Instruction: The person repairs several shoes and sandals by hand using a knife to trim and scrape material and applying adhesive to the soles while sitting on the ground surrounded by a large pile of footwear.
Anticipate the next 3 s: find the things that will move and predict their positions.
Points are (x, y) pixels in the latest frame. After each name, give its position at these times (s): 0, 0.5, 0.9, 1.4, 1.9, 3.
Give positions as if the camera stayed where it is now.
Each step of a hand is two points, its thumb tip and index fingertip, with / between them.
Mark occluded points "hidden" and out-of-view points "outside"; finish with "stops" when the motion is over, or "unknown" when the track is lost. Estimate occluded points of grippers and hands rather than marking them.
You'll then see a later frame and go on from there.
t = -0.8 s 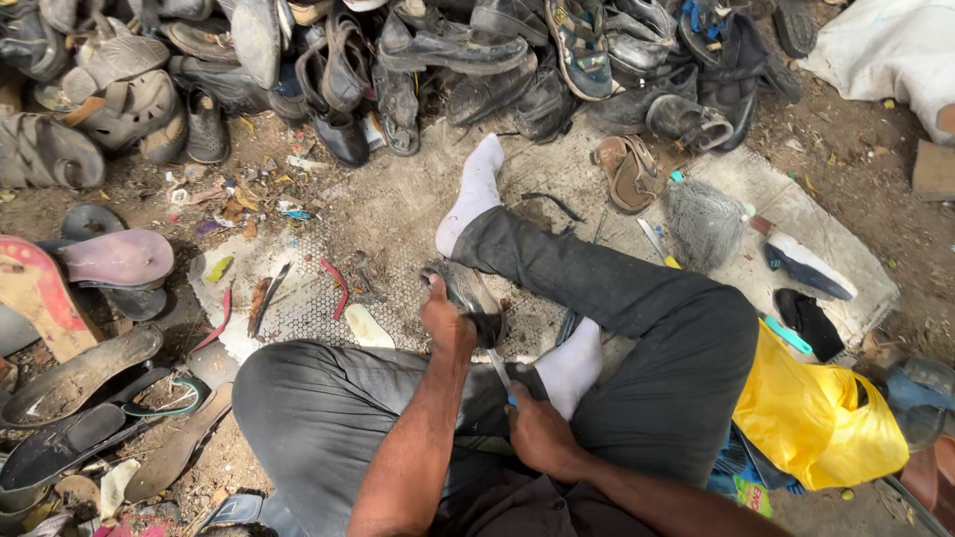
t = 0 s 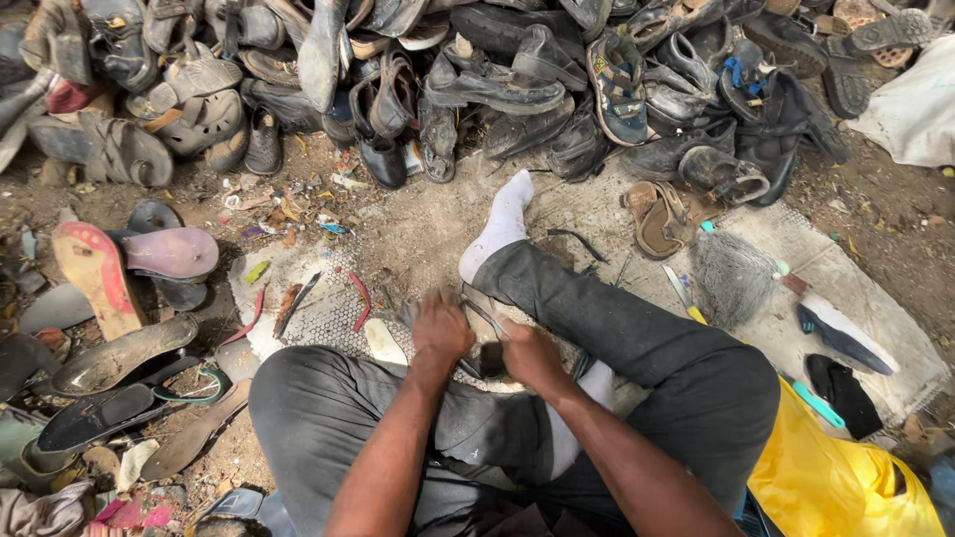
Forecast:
dark-soled sandal with pale trim: (475, 337) (444, 353) (438, 356) (419, 354) (442, 382) (443, 337)
knife with blue handle: (492, 322) (490, 333) (482, 343) (489, 376) (524, 392) (517, 354)
left hand: (452, 318)/(434, 288) (454, 318)/(453, 327) (447, 326)/(446, 329) (438, 335)/(436, 338) (459, 371)/(454, 366) (481, 353)/(474, 318)
right hand: (502, 338)/(497, 317) (516, 355)/(501, 331) (508, 361)/(497, 356) (518, 388)/(500, 370) (551, 402)/(529, 386) (535, 373)/(525, 353)

